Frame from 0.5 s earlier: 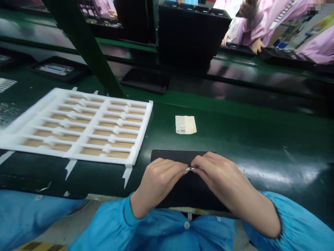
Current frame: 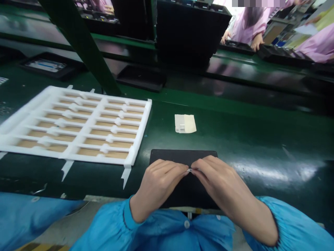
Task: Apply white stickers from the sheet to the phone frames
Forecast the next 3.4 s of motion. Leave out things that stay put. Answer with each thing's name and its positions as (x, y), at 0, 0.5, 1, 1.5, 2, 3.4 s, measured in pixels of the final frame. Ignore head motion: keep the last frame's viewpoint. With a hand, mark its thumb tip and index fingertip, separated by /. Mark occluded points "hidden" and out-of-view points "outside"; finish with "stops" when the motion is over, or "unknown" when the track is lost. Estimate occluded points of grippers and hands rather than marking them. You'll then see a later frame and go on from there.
phone frame with blue strips: (188, 170) (188, 170) (195, 172) (67, 151) (26, 146) hidden
left hand: (185, 172)/(188, 171) (185, 171)/(188, 171) (182, 174)/(191, 171) (44, 147)/(49, 142) (17, 137)/(8, 139) (189, 144)/(193, 135)
right hand: (198, 171)/(193, 175) (201, 181)/(193, 170) (216, 172)/(217, 157) (222, 154)/(220, 152) (225, 154)/(221, 153) (213, 149)/(209, 150)

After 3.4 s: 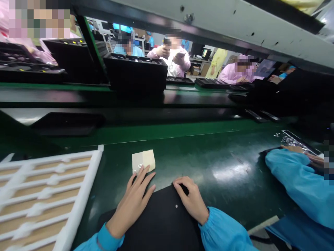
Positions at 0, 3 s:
left hand: (152, 186)/(156, 173) (147, 174)/(144, 164)
right hand: (176, 184)/(173, 187) (231, 202)/(227, 189)

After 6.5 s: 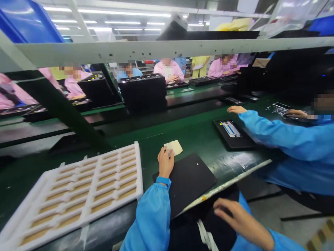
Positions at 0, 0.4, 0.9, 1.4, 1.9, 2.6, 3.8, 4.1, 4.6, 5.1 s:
phone frame with blue strips: (230, 129) (230, 129) (222, 126) (179, 141) (187, 152) (185, 161) (187, 164) (187, 163) (189, 161) (197, 148)
shallow black plastic tray: (233, 135) (233, 135) (233, 135) (233, 135) (189, 122) (157, 122) stops
left hand: (171, 154)/(173, 151) (171, 153)/(173, 151) (174, 151)/(175, 148) (176, 144)/(172, 143) (184, 153)/(188, 155) (187, 160)/(189, 160) (187, 160)/(190, 158) (187, 159)/(190, 159) (188, 158)/(190, 160) (192, 161)/(194, 155)
right hand: (218, 208)/(215, 208) (230, 134)/(236, 134) (227, 132)/(235, 134) (207, 146)/(213, 137) (199, 129)/(198, 127) (171, 146)/(171, 149) (170, 152)/(171, 153) (171, 152)/(172, 152) (183, 140)/(184, 140) (199, 159)/(200, 158)

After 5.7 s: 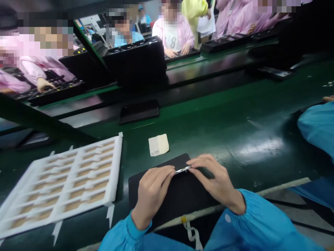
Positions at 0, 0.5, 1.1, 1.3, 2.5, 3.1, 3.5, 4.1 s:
phone frame with blue strips: (178, 172) (183, 166) (175, 167) (172, 168) (148, 187) (149, 187) (141, 177) (137, 189)
pale yellow sticker sheet: (159, 145) (159, 145) (159, 145) (159, 145) (157, 147) (153, 149) (155, 142) (155, 142)
left hand: (172, 174)/(175, 172) (173, 173)/(176, 171) (171, 178)/(176, 171) (169, 178)/(177, 172) (158, 172)/(163, 171) (159, 172)/(163, 171) (153, 170)/(160, 167) (150, 189)/(152, 185)
right hand: (191, 170)/(189, 169) (192, 166)/(191, 168) (193, 168)/(180, 169) (193, 168)/(180, 168) (152, 155)/(153, 158) (145, 147)/(151, 149) (160, 161)/(163, 160) (158, 180)/(157, 184)

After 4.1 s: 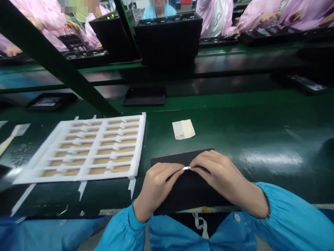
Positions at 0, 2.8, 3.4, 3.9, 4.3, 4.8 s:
phone frame with blue strips: (185, 169) (31, 166) (31, 166) hidden hidden hidden
phone frame with blue strips: hidden (278, 127) (278, 127) (182, 138) (194, 153) (193, 154)
shallow black plastic tray: hidden (282, 134) (282, 134) (282, 134) (284, 133) (181, 94)
left hand: (181, 171)/(185, 168) (177, 157)/(183, 154) (197, 155)/(203, 154) (181, 136)/(182, 133) (192, 145)/(195, 144) (193, 148)/(192, 144)
right hand: (193, 166)/(192, 169) (266, 129)/(281, 130) (272, 129)/(290, 129) (193, 149)/(200, 131) (271, 145)/(277, 144) (196, 103)/(194, 101)

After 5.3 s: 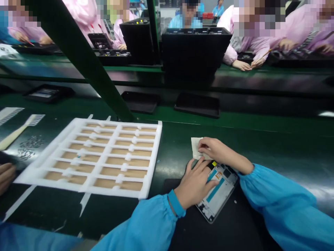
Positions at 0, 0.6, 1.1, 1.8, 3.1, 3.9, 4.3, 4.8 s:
phone frame with blue strips: (217, 191) (217, 193) (214, 198) (238, 215) (231, 208) (195, 187) (192, 186) (190, 189)
left hand: (220, 183)/(216, 176) (220, 183)/(217, 178) (218, 196)/(220, 195) (229, 209)/(236, 211) (224, 209)/(232, 209) (198, 172)/(203, 173) (194, 172)/(197, 172) (195, 175)/(199, 175)
right hand: (201, 147)/(200, 151) (204, 137)/(205, 141) (259, 170)/(251, 161) (247, 209)/(242, 209) (249, 218)/(238, 210) (196, 155)/(195, 157) (197, 158)/(197, 159) (197, 157)/(199, 159)

